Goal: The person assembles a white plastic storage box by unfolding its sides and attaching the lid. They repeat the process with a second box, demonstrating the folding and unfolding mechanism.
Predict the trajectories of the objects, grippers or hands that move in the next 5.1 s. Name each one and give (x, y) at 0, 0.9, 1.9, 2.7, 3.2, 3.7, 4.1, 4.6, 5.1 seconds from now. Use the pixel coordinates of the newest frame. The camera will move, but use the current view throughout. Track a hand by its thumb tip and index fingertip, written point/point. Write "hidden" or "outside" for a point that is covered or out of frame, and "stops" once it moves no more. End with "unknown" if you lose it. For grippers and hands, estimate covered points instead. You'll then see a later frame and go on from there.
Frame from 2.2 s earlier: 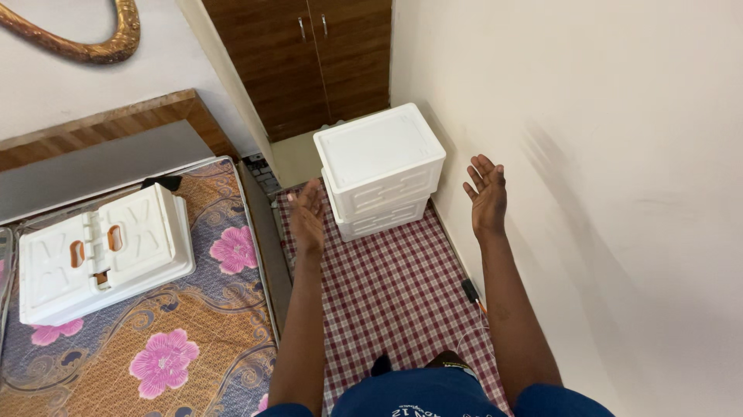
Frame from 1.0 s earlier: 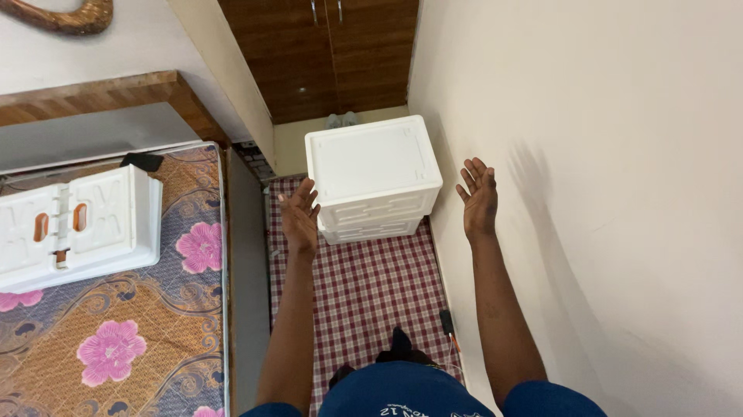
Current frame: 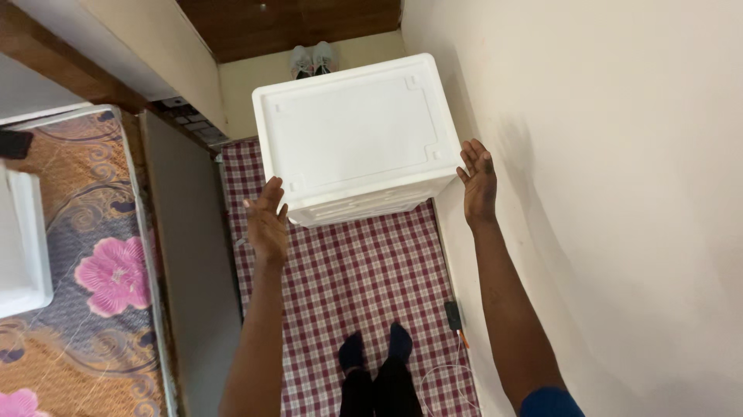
white plastic storage box: (360, 156) (372, 141) (355, 155) (299, 195) (238, 247) (156, 301) (75, 360) outside outside
white plastic box lid: (358, 131) (368, 120) (350, 135) (280, 185) (197, 257) (79, 331) outside outside outside
left hand: (245, 204)/(272, 179) (290, 181)/(272, 166) (276, 201)/(260, 188) (188, 303)/(154, 279) (123, 416)/(80, 400) outside outside outside outside
right hand: (488, 154)/(474, 139) (470, 145)/(480, 128) (454, 140)/(458, 128) (422, 172)/(421, 161) (341, 213)/(341, 190) (237, 263)/(237, 237) (136, 313)/(138, 282) (25, 385)/(27, 354) (29, 401)/(28, 375)

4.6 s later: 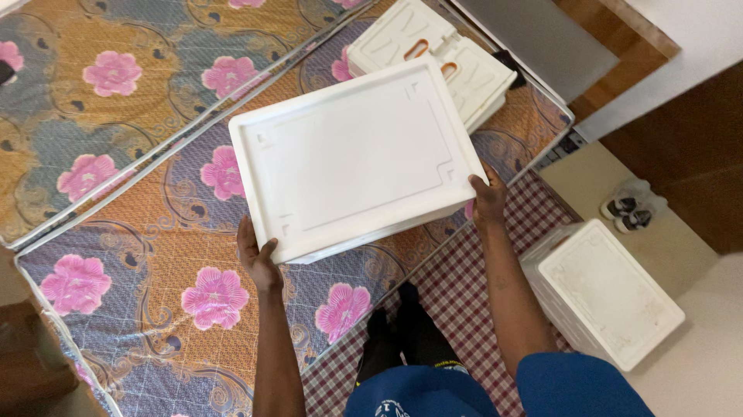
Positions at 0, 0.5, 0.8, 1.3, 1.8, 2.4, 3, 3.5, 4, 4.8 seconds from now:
white plastic storage box: (362, 174) (320, 188) (320, 187) (318, 189) (319, 191) (325, 200) (341, 173) (331, 176) (321, 177) (329, 172)
white plastic box lid: (355, 158) (316, 180) (317, 182) (314, 184) (316, 186) (321, 194) (343, 158) (334, 163) stops
left hand: (275, 245)/(246, 221) (256, 271)/(225, 255) (261, 271)/(230, 258) (260, 271)/(240, 273) (287, 261)/(265, 287) (311, 254)/(284, 265) (287, 189)/(260, 186) (323, 217)/(286, 206) (333, 249)/(304, 239) (348, 245)/(319, 244)
right hand: (471, 178)/(473, 161) (418, 174)/(419, 159) (419, 179)/(421, 165) (406, 167)/(410, 156) (395, 161)/(401, 153) (399, 171)/(406, 162) (409, 212)/(413, 212) (383, 225)/(391, 221) (421, 191)/(423, 189) (403, 160)/(420, 148)

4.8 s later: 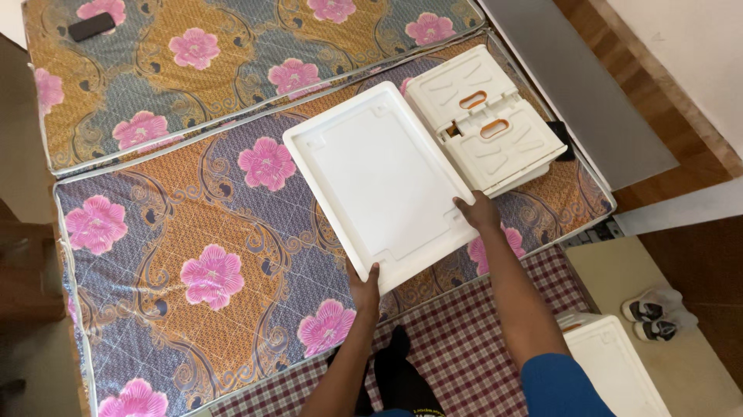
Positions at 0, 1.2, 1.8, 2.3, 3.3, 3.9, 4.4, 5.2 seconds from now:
white plastic storage box: (380, 190) (364, 188) (335, 182) (344, 176) (349, 184) (344, 189) (348, 192) (345, 199)
white plastic box lid: (381, 184) (365, 173) (334, 173) (343, 168) (345, 170) (342, 177) (344, 174) (340, 181)
left hand: (378, 264)/(349, 255) (292, 208)/(279, 189) (289, 228)/(255, 229) (314, 245)/(279, 245) (283, 229)/(253, 216) (270, 238)/(254, 233) (264, 244)/(260, 244) (258, 243)/(252, 242)
right hand: (452, 200)/(470, 194) (399, 239)/(400, 245) (344, 248)/(355, 256) (424, 172)/(437, 167) (434, 185)/(453, 173) (428, 206)/(449, 193) (443, 199)/(448, 193) (447, 191)/(451, 193)

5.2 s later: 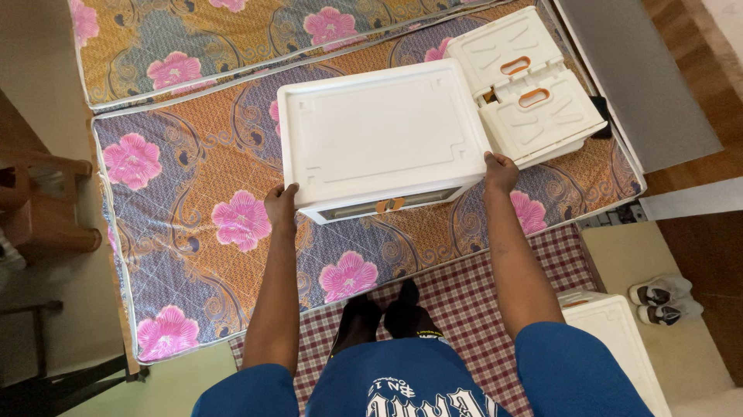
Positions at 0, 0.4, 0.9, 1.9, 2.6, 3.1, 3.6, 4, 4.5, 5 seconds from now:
white plastic box lid: (380, 132) (379, 122) (381, 126) (379, 126) (383, 124) (421, 114) (499, 101) (562, 72) (608, 47) (602, 46)
left hand: (295, 186)/(289, 185) (286, 177)/(286, 174) (296, 178)/(291, 172) (298, 182)/(288, 173) (293, 179)/(288, 170) (311, 156)/(305, 143) (369, 118)/(362, 102) (428, 66)/(421, 50) (492, 23)/(487, 0) (499, 12)/(488, 6)
right hand: (486, 153)/(489, 155) (492, 149)/(490, 147) (481, 152)/(486, 144) (478, 154)/(484, 146) (484, 157)/(490, 148) (532, 160)/(534, 148) (603, 193)/(617, 179) (659, 172)/(671, 165) (670, 147)/(692, 140) (639, 141)/(652, 138)

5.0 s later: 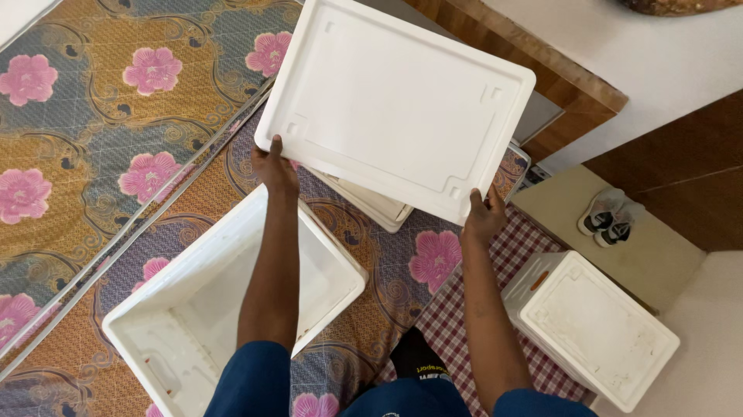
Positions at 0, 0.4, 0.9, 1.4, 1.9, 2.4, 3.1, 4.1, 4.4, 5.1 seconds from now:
white plastic storage box: (232, 303) (232, 303) (232, 303) (232, 303) (232, 303) (232, 303) (232, 303) (248, 290) stops
white plastic box lid: (396, 107) (377, 100) (368, 114) (361, 126) (359, 128) (369, 132) stops
white rectangular rim frame: (232, 303) (232, 303) (232, 303) (232, 303) (232, 303) (232, 303) (232, 303) (237, 292) (245, 290) (245, 292)
left hand: (274, 139)/(264, 133) (323, 154)/(304, 143) (331, 166)/(310, 147) (331, 174)/(310, 163) (329, 174)/(316, 168) (308, 184)/(299, 168) (120, 383)/(125, 345) (163, 408)/(157, 401) (182, 407)/(163, 396) (183, 409)/(165, 404)
right hand: (474, 191)/(485, 180) (436, 180)/(449, 173) (416, 187)/(427, 181) (401, 194)/(416, 185) (401, 197)/(414, 189) (398, 194)/(400, 185) (348, 290)/(352, 269) (338, 273)/(343, 251) (338, 274)/(337, 255) (339, 277)/(337, 260)

